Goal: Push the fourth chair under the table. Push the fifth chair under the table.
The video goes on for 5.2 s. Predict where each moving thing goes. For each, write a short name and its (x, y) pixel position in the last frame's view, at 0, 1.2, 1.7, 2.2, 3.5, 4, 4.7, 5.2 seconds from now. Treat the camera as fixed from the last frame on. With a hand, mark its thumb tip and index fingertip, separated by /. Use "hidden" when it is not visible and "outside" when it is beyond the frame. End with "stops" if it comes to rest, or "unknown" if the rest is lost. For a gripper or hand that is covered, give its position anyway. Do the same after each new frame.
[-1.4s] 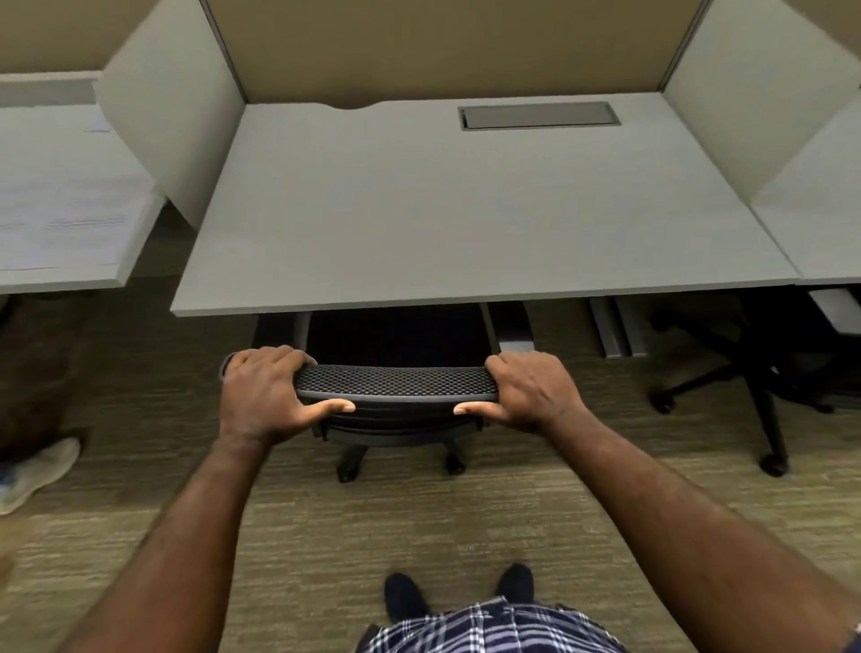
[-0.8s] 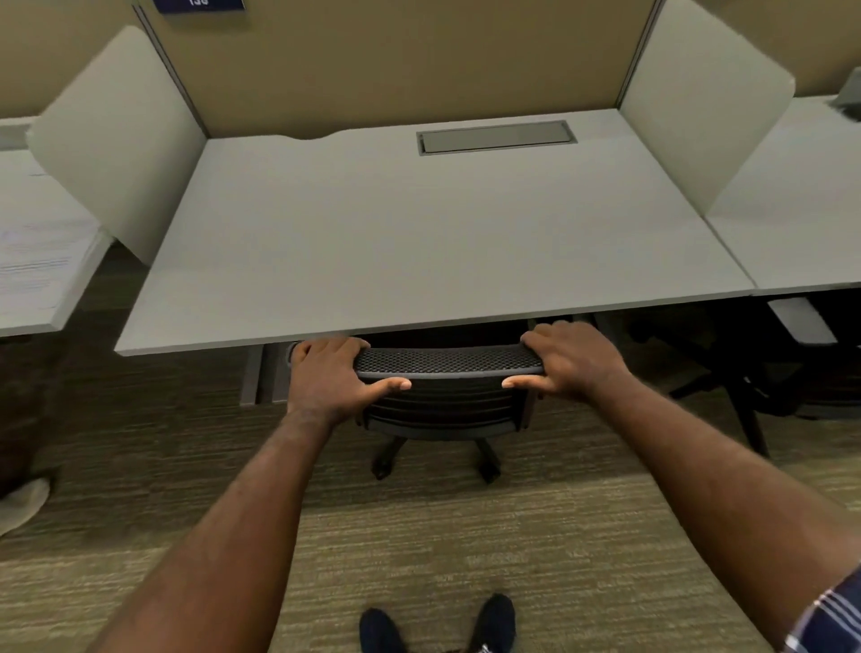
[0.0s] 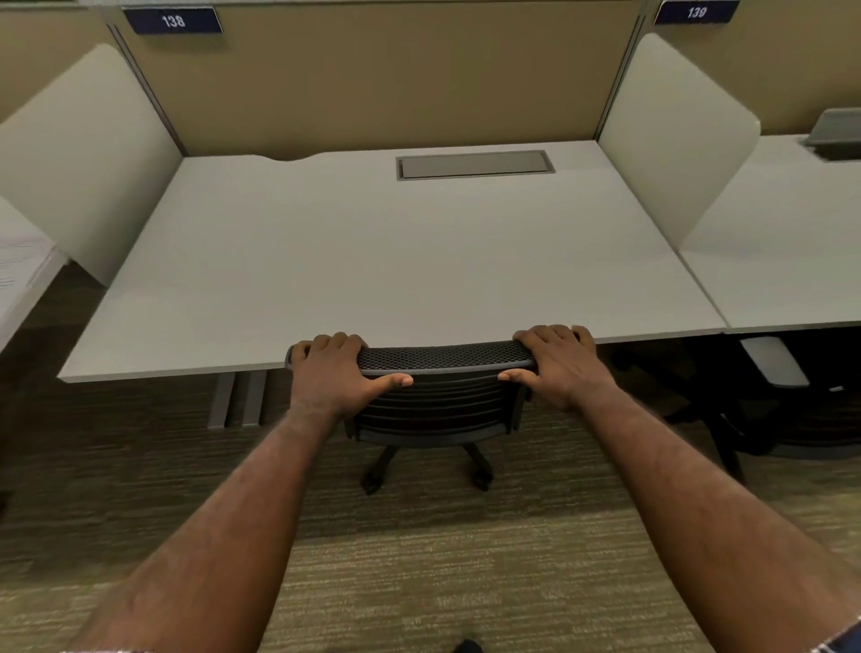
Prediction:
black mesh-back office chair: (435, 401) (433, 401) (380, 398) stops
black mesh-back office chair: (794, 397) (794, 397) (794, 397) (794, 397) (794, 397) outside outside outside
left hand: (409, 375)/(364, 357) (409, 374)/(367, 341) (445, 445)/(428, 372) (640, 550)/(647, 461) outside outside outside outside
right hand: (501, 370)/(517, 337) (499, 388)/(527, 330) (525, 475)/(566, 416) (702, 598)/(757, 554) outside outside outside outside

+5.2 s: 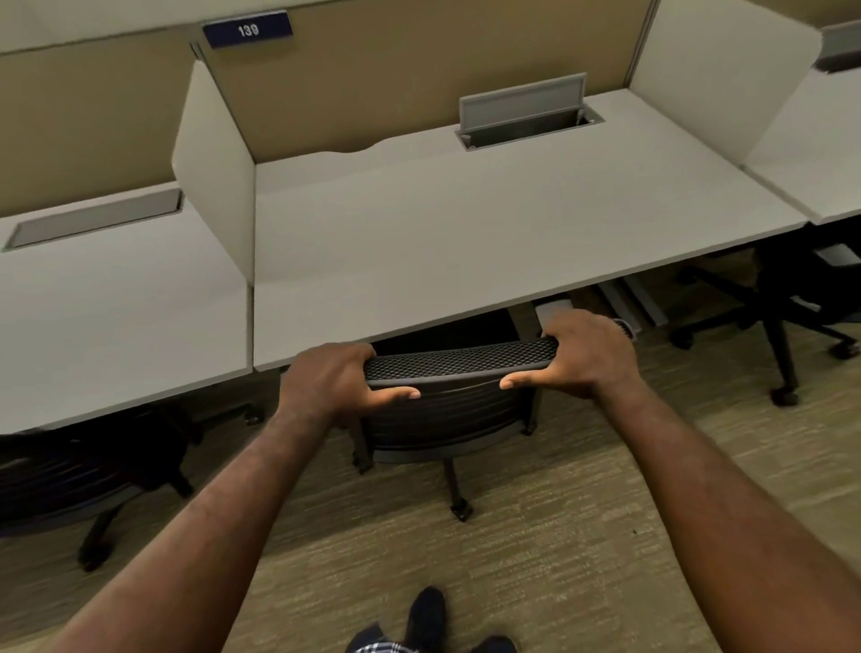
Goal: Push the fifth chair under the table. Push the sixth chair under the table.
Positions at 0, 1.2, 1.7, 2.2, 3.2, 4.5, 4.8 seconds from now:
black mesh-back office chair: (451, 404) (535, 361) (556, 344) (563, 336) (555, 330) (667, 293) (667, 293)
left hand: (419, 394)/(372, 369) (572, 307)/(513, 299) (627, 273)/(560, 274) (637, 259)/(571, 262) (672, 249)/(602, 242) outside outside
right hand: (499, 380)/(552, 355) (647, 297)/(682, 282) (693, 256)/(710, 241) (696, 240)/(704, 227) (717, 239)/(704, 204) outside outside

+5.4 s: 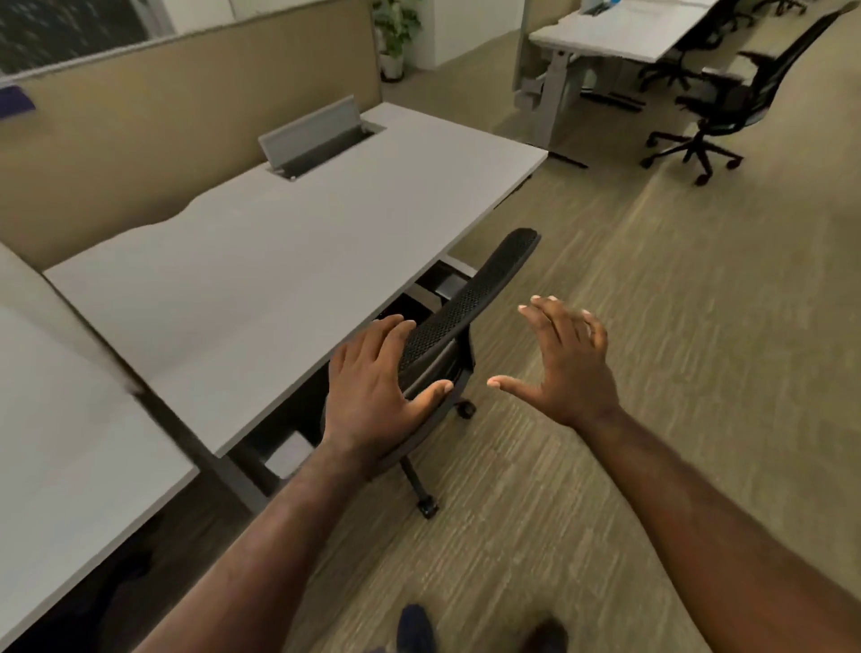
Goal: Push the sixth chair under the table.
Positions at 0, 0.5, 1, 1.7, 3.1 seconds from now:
black mesh-back office chair: (441, 357) (466, 340) (489, 324) (497, 299) (502, 203)
left hand: (448, 381)/(409, 323) (463, 335)/(405, 337) (483, 325)/(419, 353) (497, 290)/(438, 311) (503, 195)/(459, 219)
right hand: (493, 377)/(527, 313) (502, 298)/(495, 259) (516, 293)/(523, 260) (534, 266)/(537, 239) (522, 167)/(523, 162)

